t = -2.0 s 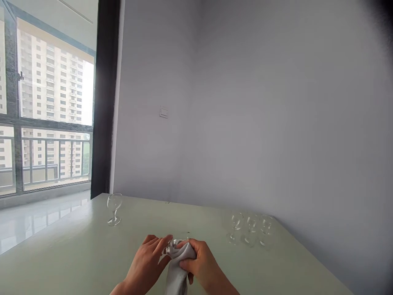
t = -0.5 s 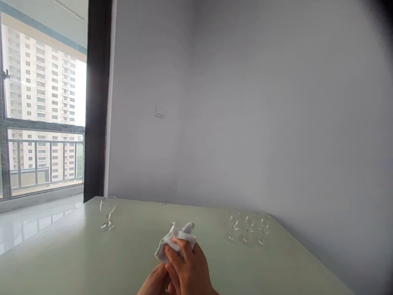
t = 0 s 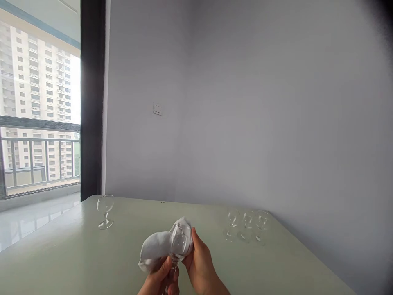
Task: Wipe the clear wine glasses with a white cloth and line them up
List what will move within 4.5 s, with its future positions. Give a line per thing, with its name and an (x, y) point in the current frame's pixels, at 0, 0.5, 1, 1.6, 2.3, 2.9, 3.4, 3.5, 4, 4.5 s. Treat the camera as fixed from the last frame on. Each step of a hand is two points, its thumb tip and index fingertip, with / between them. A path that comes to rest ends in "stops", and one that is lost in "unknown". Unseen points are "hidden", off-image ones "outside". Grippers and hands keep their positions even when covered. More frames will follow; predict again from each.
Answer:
white cloth: (163, 244) (155, 250) (165, 263) (170, 255) (167, 257) (166, 238) (171, 252) (170, 258) (172, 264) (162, 277)
clear wine glass: (177, 251) (169, 246) (166, 247) (160, 243) (153, 239) (149, 240) (149, 238) (149, 241) (154, 252) (156, 241)
left hand: (170, 254)/(176, 277) (168, 250)/(168, 259) (168, 247)/(171, 239) (167, 245)/(166, 240) (161, 238)/(161, 236) (159, 240)/(161, 240) (159, 238)/(157, 239) (162, 242)/(158, 240) (162, 250)/(158, 245) (165, 248)/(156, 240)
right hand: (194, 227)/(181, 232) (166, 259)/(163, 252) (168, 252)/(164, 252) (171, 264)/(168, 250) (157, 279)/(157, 265) (160, 270)/(154, 254) (177, 243)/(175, 240) (176, 244)/(172, 244) (178, 242)/(178, 250) (168, 263)/(167, 253)

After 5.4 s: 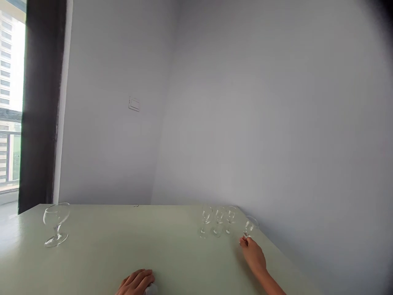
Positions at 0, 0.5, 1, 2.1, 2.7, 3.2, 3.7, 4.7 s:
white cloth: (152, 289) (149, 289) (147, 289) hidden (154, 261) (148, 242) (146, 261) (159, 270)
clear wine glass: (249, 232) (244, 220) stops
clear wine glass: (56, 225) (56, 225) (56, 225) hidden (123, 243) (133, 252) (131, 260) (147, 254)
right hand: (241, 238)/(241, 247) (238, 228)/(240, 231) (223, 238)/(222, 243) unknown

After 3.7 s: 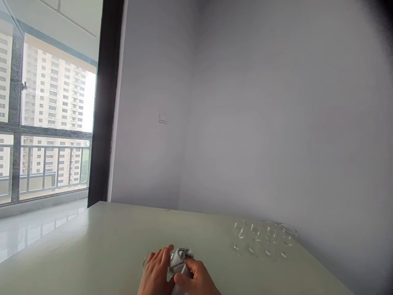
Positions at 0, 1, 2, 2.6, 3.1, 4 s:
white cloth: (179, 265) (192, 278) (191, 270) (176, 251) (195, 255) (178, 281)
clear wine glass: (168, 260) (182, 257) (187, 279) (182, 252) (192, 265) (177, 257)
left hand: (167, 274)/(174, 250) (179, 266)/(180, 253) (178, 264)/(182, 292) (184, 264)/(187, 275) (184, 268)/outside (178, 259)/(175, 243)
right hand: (175, 276)/(172, 267) (190, 261)/(186, 258) (209, 281)/(192, 283) (174, 274)/(170, 257) (205, 234)/(183, 248) (185, 259)/(173, 269)

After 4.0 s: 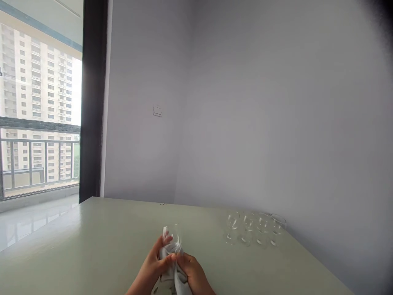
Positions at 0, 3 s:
white cloth: (173, 271) (164, 279)
clear wine glass: (171, 249) (138, 234)
left hand: (173, 251)/(169, 235) (152, 231)/(141, 233)
right hand: (179, 251)/(167, 261) (167, 266)/(164, 270)

